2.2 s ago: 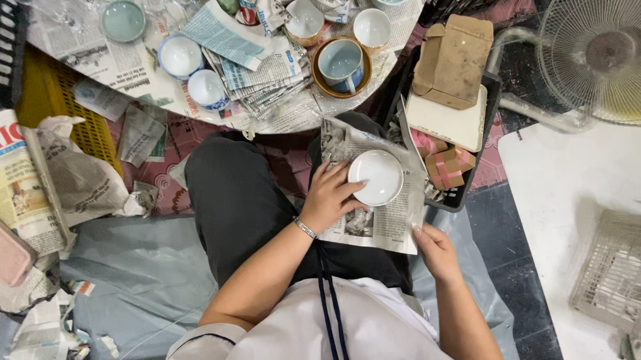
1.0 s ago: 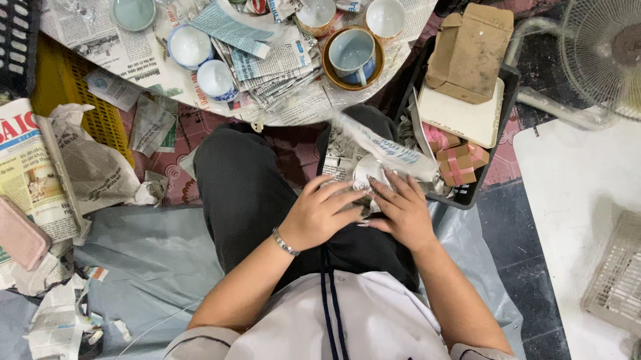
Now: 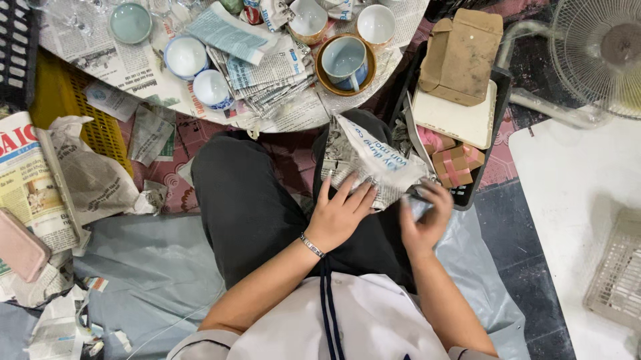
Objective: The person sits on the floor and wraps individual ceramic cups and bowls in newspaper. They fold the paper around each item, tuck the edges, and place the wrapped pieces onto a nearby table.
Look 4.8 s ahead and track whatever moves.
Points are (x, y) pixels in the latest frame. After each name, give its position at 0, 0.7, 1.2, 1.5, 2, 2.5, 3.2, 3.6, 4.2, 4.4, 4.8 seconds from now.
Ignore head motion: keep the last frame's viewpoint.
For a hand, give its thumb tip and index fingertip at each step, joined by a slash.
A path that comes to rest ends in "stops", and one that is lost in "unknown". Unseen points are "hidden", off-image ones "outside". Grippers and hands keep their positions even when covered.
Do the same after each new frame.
newspaper sheet with blue headline: (371, 162) (375, 158) (371, 150) (385, 163) (386, 166) (368, 169) (371, 172) (369, 169) (377, 179) (377, 182) (381, 184)
left hand: (372, 211)/(373, 188) (370, 206)/(375, 189) (376, 228)/(383, 187) (377, 235)/(391, 187) (383, 234)/(390, 186) (378, 234)/(380, 192) (381, 228)/(370, 168) (365, 191)/(328, 152) (362, 180)/(370, 164) (366, 201)/(375, 177) (370, 199)/(380, 184)
right hand: (403, 200)/(423, 189) (402, 183)/(401, 184) (382, 205)/(383, 185) (379, 228)/(382, 199) (405, 179)/(402, 166) (389, 202)/(383, 168) (371, 221)/(374, 187) (367, 216)/(370, 186) (364, 218)/(367, 195) (367, 217)/(372, 199) (412, 173)/(411, 154)

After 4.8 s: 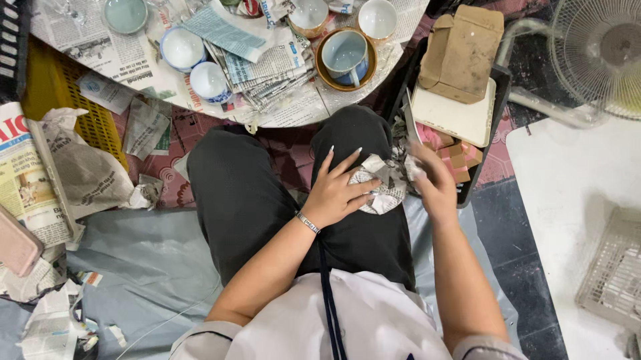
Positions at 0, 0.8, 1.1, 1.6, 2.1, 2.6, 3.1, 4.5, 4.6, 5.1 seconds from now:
newspaper sheet with blue headline: (381, 185) (378, 197) (373, 196) (350, 182) (320, 151) (318, 99) outside outside stops
newspaper sheet with dense text and blue print: hidden hidden hidden hidden outside outside outside outside outside (274, 50)
left hand: (370, 199)/(379, 185) (370, 201)/(381, 191) (367, 203)/(368, 187) (325, 159)/(334, 164) (287, 120)/(295, 141) (268, 67)/(289, 64) (262, 46)/(276, 40) (267, 44)/(272, 39) (269, 46)/(275, 41) (267, 71)/(264, 60)
right hand: (412, 174)/(411, 155) (383, 230)/(380, 172) (376, 227)/(373, 177) (363, 176)/(363, 185) (331, 130)/(331, 143) (337, 64)/(344, 86) outside outside outside (315, 66)/(324, 51)

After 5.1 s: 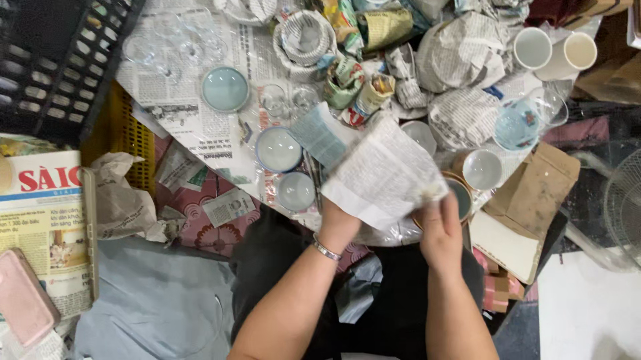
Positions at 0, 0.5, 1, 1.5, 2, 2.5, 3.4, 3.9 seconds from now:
newspaper sheet with dense text and blue print: (386, 175) (414, 184) (423, 265) outside outside outside (440, 292) (436, 288)
left hand: (368, 189)/(365, 171) (376, 194)/(358, 174) (374, 242)/(368, 231) (383, 306)/(390, 287) outside outside (438, 327)/(456, 322) (427, 315)/(437, 308)
right hand: (424, 204)/(435, 185) (463, 196)/(466, 181) (489, 239)/(495, 229) (518, 341)/(517, 309) (491, 326)/(491, 299) (507, 325)/(487, 315) (562, 94)/(569, 75) (569, 91)/(587, 59)

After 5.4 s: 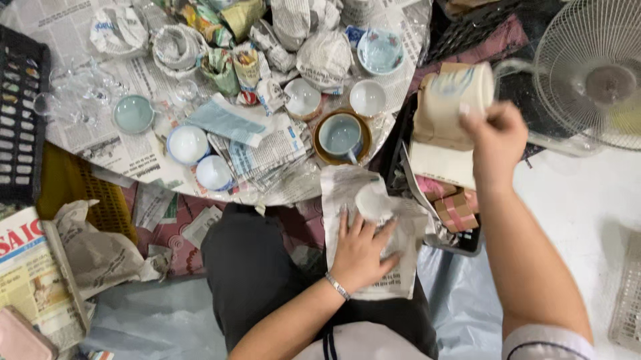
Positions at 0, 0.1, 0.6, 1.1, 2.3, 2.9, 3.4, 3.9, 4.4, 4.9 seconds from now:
newspaper sheet with dense text and blue print: (373, 230) (376, 232) (378, 234) (378, 216) (350, 205) (354, 220) (356, 223) (356, 217) (362, 218) (369, 222)
cream mug with blue print: (459, 94) (464, 53) (409, 11) outside hidden hidden hidden hidden hidden hidden
clear drinking glass: (393, 45) (393, 45) (393, 45) (393, 45) (371, 238) (373, 256) (376, 249) hidden hidden hidden
left hand: (401, 257)/(394, 221) (402, 261)/(397, 223) (387, 246)/(391, 229) (388, 246)/(397, 222) (393, 261)/(386, 216) (363, 311)/(373, 279) (367, 273)/(383, 252) (367, 251)/(357, 229) (363, 254)/(364, 227) (365, 234)/(369, 219)
right hand: (463, 119)/(476, 120) (463, 74)/(475, 77) (401, 29)/(416, 24) (388, 43)/(405, 4) (372, 264)/(393, 218) (387, 280)/(396, 233) (395, 271)/(391, 225) (363, 311)/(357, 293) (398, 252)/(433, 227) (409, 251)/(415, 231)

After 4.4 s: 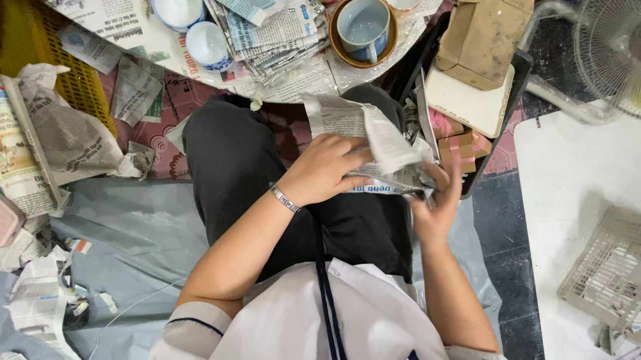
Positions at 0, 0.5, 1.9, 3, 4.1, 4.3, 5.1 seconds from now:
newspaper sheet with dense text and blue print: (373, 148) (378, 155) (363, 153) (377, 166) (391, 213) (374, 211) (364, 206)
clear drinking glass: hidden hidden hidden hidden (391, 212) (362, 202) hidden
left hand: (368, 184)/(373, 156) (373, 163)/(380, 149) (366, 141)/(368, 130) (364, 204)/(376, 152) (373, 214)/(368, 168) (368, 232)/(353, 166) (377, 240)/(363, 182)
right hand: (403, 192)/(448, 170) (414, 194)/(424, 174) (370, 197)/(370, 155) (381, 216)/(389, 165) (415, 189)/(397, 183) (422, 238)/(427, 195) (382, 240)/(394, 217)

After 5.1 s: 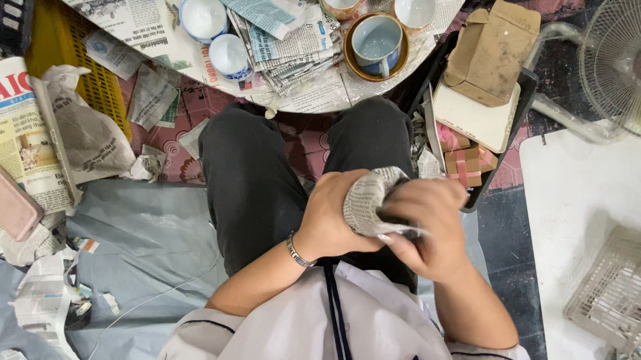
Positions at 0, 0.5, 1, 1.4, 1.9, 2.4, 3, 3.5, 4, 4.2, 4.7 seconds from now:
newspaper sheet with dense text and blue print: (373, 200) (378, 181) (376, 184) (343, 139) (406, 189) (408, 188) (408, 176) (403, 183) (395, 189) (382, 197) (380, 197)
left hand: (383, 235)/(372, 177) (378, 207)/(357, 157) (375, 196)/(366, 157) (372, 167)/(382, 145) (379, 232)/(419, 253) (413, 232)/(384, 160) (396, 180)/(397, 156) (392, 185)/(397, 150) (376, 175)/(401, 150) (369, 155)/(397, 169) (363, 185)/(378, 153)
right hand: (389, 231)/(401, 210) (357, 209)/(390, 190) (363, 216)/(373, 207) (378, 202)/(425, 146) (380, 210)/(394, 162) (385, 201)/(391, 164) (382, 214)/(392, 173) (406, 194)/(403, 173) (391, 206)/(390, 192) (376, 216)/(381, 189) (385, 202)/(379, 185)

